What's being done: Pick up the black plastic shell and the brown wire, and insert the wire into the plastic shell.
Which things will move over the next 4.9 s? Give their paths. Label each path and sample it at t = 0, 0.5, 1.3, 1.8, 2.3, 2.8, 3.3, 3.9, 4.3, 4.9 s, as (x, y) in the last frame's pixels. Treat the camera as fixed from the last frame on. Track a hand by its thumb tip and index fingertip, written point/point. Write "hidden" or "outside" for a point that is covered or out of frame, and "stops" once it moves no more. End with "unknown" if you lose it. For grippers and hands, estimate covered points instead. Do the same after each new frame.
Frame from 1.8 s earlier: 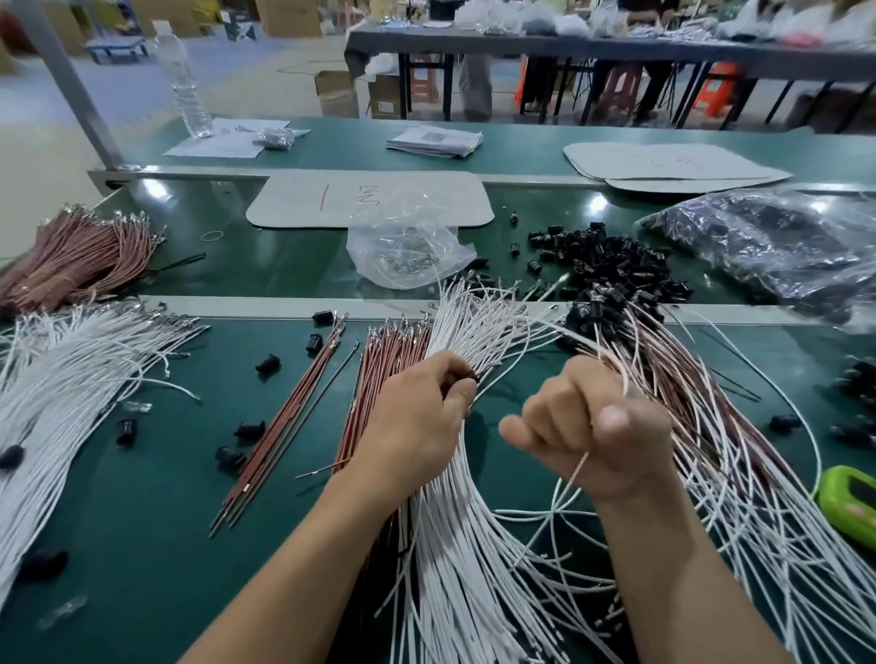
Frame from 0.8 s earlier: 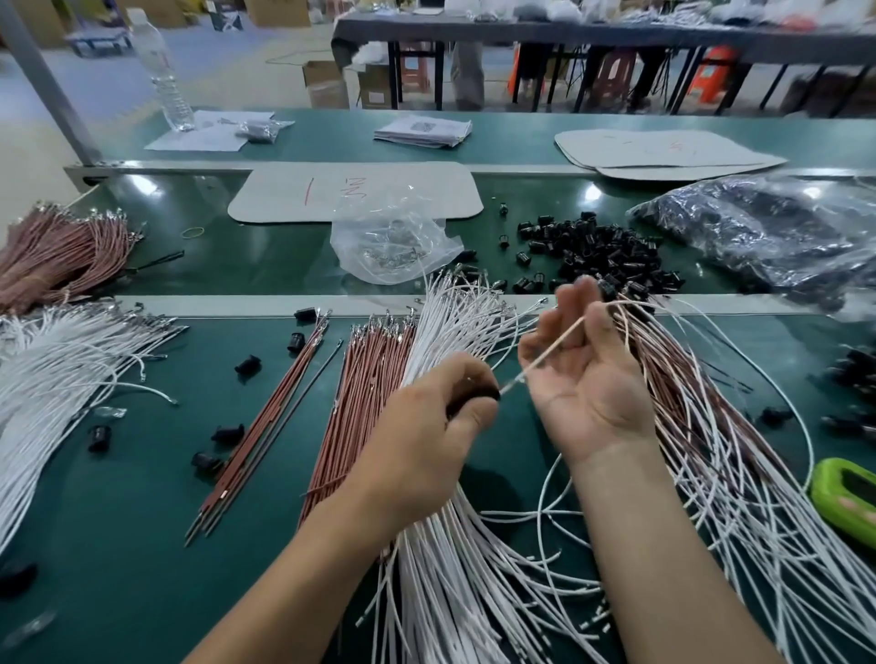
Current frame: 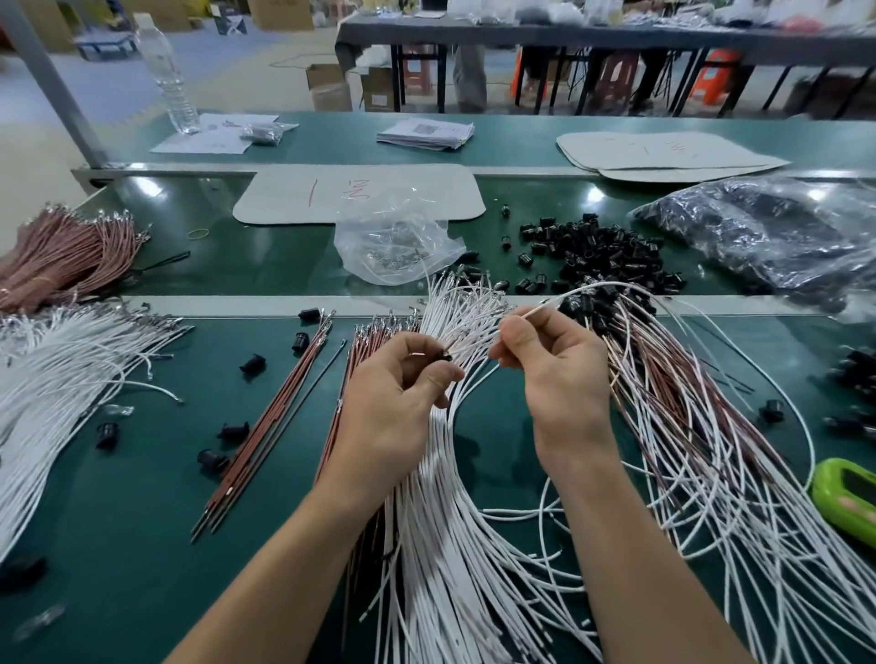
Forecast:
white wire: (582, 289) (578, 291) (578, 316) (579, 327) (578, 321) (580, 330) (581, 344) (582, 344) (585, 345) (453, 372)
brown wire: hidden hidden (299, 474) (296, 463) (298, 449) (295, 452) (294, 457) (295, 449) (299, 448) (392, 420)
left hand: (452, 359)/(453, 352) (452, 365)/(452, 346) (449, 358)/(445, 345) (446, 371)/(443, 348) (452, 369)/(446, 344) (446, 369)/(442, 343) (450, 375)/(448, 349) (456, 376)/(454, 348) (456, 374)/(454, 348) (406, 339)/(413, 337)
right hand: (506, 319)/(499, 328) (500, 321)/(494, 332) (472, 340)/(474, 356) (464, 350)/(468, 364) (468, 339)/(472, 358) (455, 360)/(458, 363) (445, 368)/(450, 373) (454, 379)/(462, 373) (460, 371)/(467, 367) (428, 388)/(440, 369)

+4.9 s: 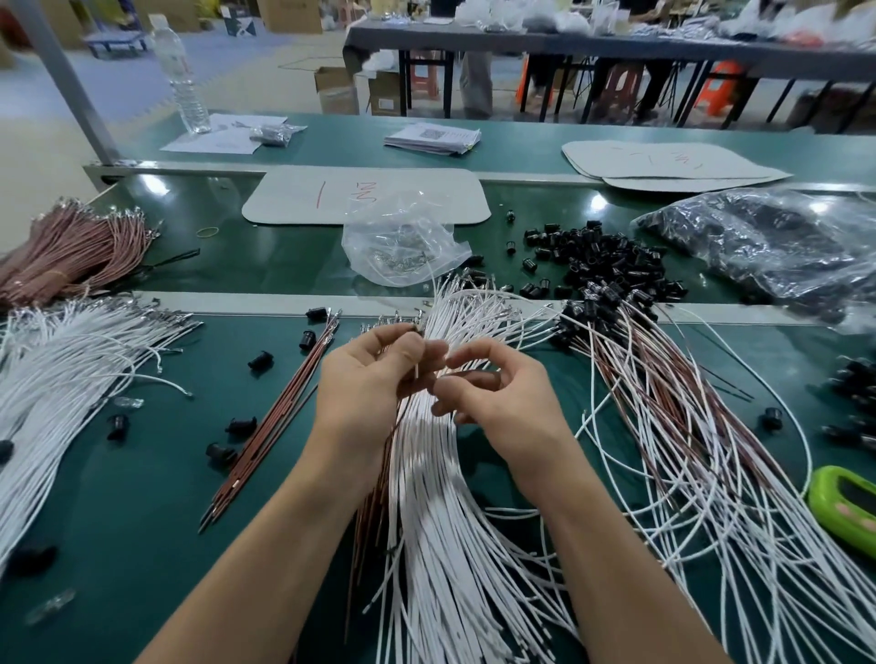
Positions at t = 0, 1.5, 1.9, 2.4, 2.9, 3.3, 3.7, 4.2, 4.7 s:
black plastic shell: hidden hidden hidden (407, 348) (425, 365) (430, 383) (425, 372) (428, 383) (444, 409)
white wire: (458, 372) (432, 372) (449, 360) (433, 375) (433, 382) (434, 384) (435, 387) (475, 441) (478, 460)
brown wire: (397, 418) (474, 521) (477, 513) (429, 385) (463, 474) (469, 484) (471, 481) (462, 431) (468, 454)
left hand: (413, 339)/(419, 338) (434, 361)/(428, 345) (441, 365)/(437, 345) (403, 326)/(403, 335) (418, 338)/(420, 345) (446, 357)/(440, 347) (412, 335)/(417, 340) (431, 346)/(415, 320) (447, 360)/(438, 331)
right hand: (433, 388)/(446, 369) (438, 374)/(436, 356) (437, 368)/(450, 355) (442, 393)/(442, 399) (421, 389)/(419, 409) (431, 378)/(429, 413) (428, 393)/(419, 410) (444, 374)/(438, 360) (437, 386)/(428, 376)

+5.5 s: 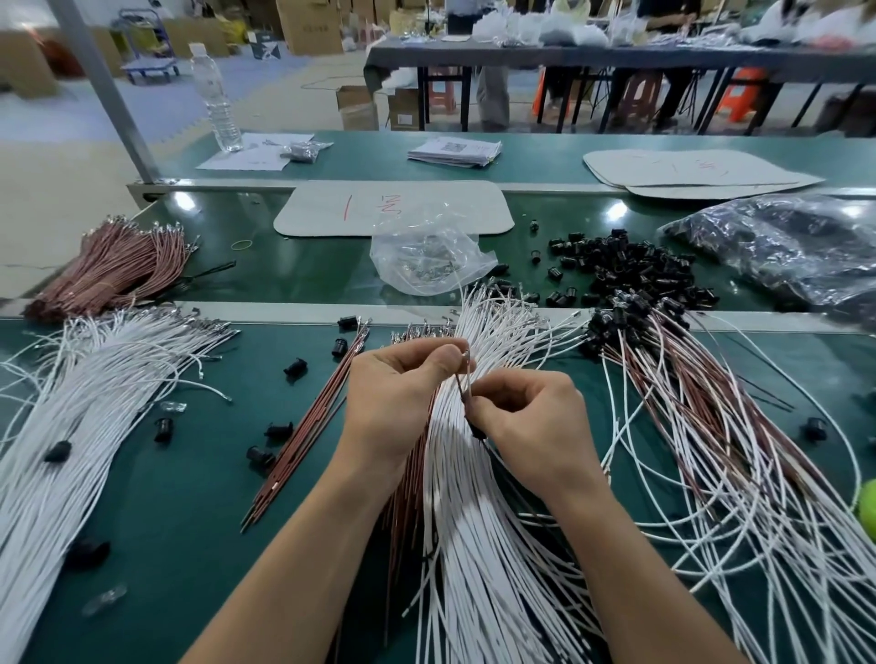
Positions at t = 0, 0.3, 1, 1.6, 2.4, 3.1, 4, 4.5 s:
black plastic shell: (476, 429) (479, 432) (445, 407) (442, 403) (480, 452) (485, 448) (488, 453) (487, 457)
white wire: (527, 518) (530, 513) (507, 458) (499, 452) (524, 504) (534, 505) (533, 511) (535, 514)
brown wire: (461, 392) (462, 393) (492, 447) (480, 438) (504, 489) (515, 492) (527, 495) (529, 497)
small clear plastic connector: hidden hidden hidden hidden (475, 310) (498, 354) (486, 369) (489, 375)
left hand: (455, 354)/(466, 346) (465, 363)/(463, 350) (421, 343)/(422, 347) (422, 340)/(425, 339) (478, 379)/(486, 382) (480, 388)/(479, 377) (477, 375)/(485, 368) (480, 379)/(491, 366)
right hand: (468, 401)/(462, 402) (471, 405)/(461, 407) (462, 286)/(459, 294) (449, 294)/(453, 288) (473, 311)/(463, 323) (507, 351)/(496, 340) (493, 358)/(484, 360) (492, 366)/(485, 369)

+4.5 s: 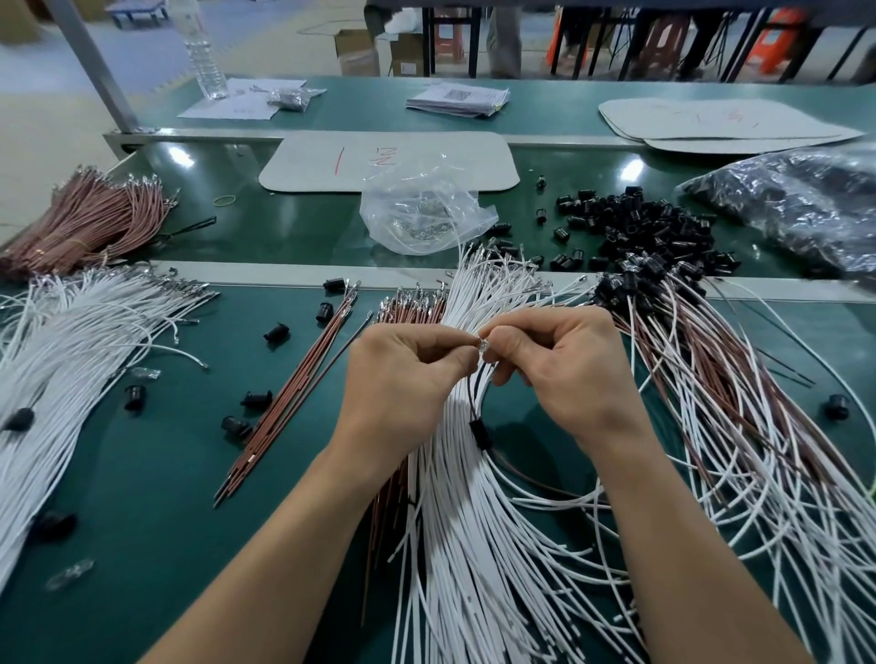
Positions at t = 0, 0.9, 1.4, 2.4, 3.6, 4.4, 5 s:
left hand: (475, 350)/(486, 336) (471, 349)/(498, 351) (476, 350)/(491, 339) (471, 355)/(485, 362) (472, 350)/(475, 335) (475, 360)/(481, 350) (478, 356)/(490, 354)

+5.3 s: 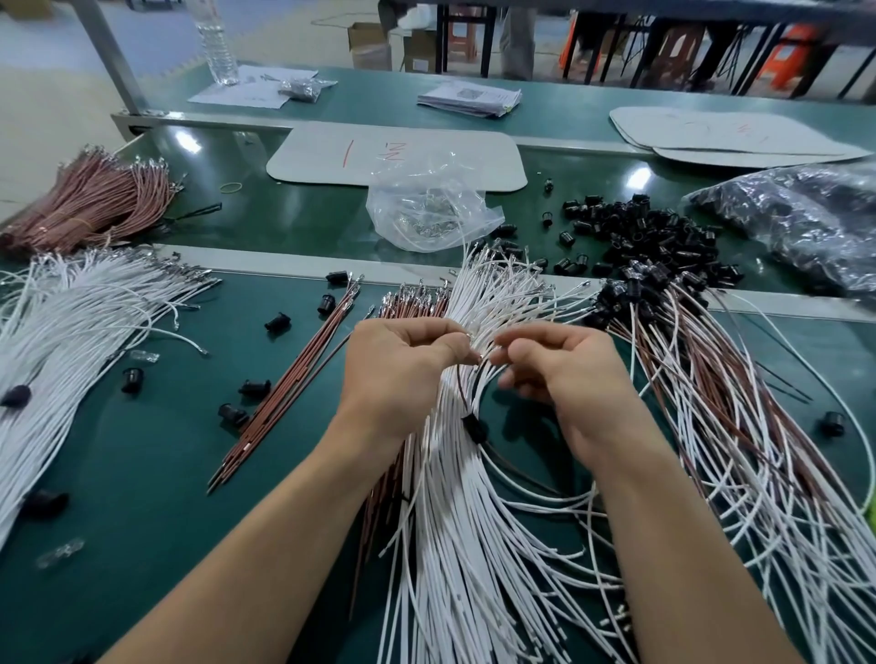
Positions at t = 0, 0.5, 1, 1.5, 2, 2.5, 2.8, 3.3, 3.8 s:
white wire: (526, 491) (522, 480) (526, 474) (528, 473) (529, 478) (529, 477) (529, 480) (530, 484) (531, 487)
brown wire: (515, 472) (509, 467) (503, 458) (502, 456) (506, 464) (508, 463) (510, 466) (512, 472) (513, 475)
small clear plastic connector: (486, 356) (466, 346) (467, 341) (465, 332) (472, 332) (470, 336) (472, 337) (469, 348) (475, 352)
left hand: (468, 338)/(477, 345) (463, 334)/(468, 330) (461, 332)/(464, 327) (461, 331)/(461, 322) (463, 340)/(473, 336) (464, 338)/(463, 329) (467, 341)/(470, 333) (463, 350)/(471, 343) (473, 354)/(480, 350)
right hand: (507, 349)/(492, 342) (460, 359)/(464, 370) (469, 346)/(471, 347) (460, 341)/(469, 344) (459, 348)/(474, 335) (463, 347)/(472, 342) (471, 346)/(474, 343) (469, 356)/(470, 355) (471, 362)/(474, 355)

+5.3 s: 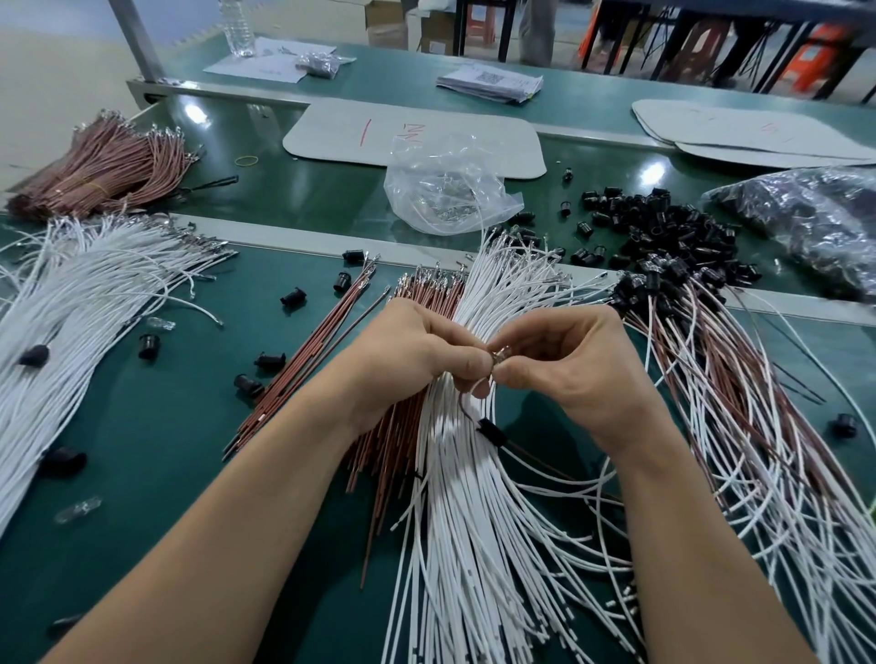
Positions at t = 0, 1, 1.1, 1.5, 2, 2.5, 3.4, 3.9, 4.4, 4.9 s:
black plastic shell: (491, 433) (517, 337) (512, 317) (484, 254) (477, 321) (471, 316) (484, 333) (500, 333) (497, 326) (511, 315)
white wire: (550, 476) (554, 437) (532, 415) (432, 272) (519, 317) (440, 327) (410, 393) (424, 385) (532, 319) (455, 321)
brown wire: (534, 461) (553, 289) (552, 282) (561, 263) (531, 311) (519, 317) (528, 322) (539, 321) (542, 313) (548, 310)
small clear plastic connector: (500, 355) (628, 264) (645, 252) (678, 270) (609, 305) (587, 316) (607, 308) (602, 309) (618, 301) (622, 303)
left hand: (482, 372)/(490, 373) (521, 368)/(535, 349) (524, 354)/(534, 337) (485, 272)/(492, 217) (481, 320)/(491, 304) (490, 326)/(484, 307) (461, 324)/(484, 336) (492, 324)/(484, 330) (467, 323)/(488, 339) (495, 323)/(493, 314)
right hand: (488, 372)/(489, 348) (599, 277)/(607, 263) (618, 267)/(624, 250) (630, 291)/(654, 261) (587, 318)/(594, 303) (566, 325)/(570, 309) (584, 322)/(592, 309) (580, 324)/(584, 308) (598, 309)/(602, 300) (602, 312)/(606, 302)

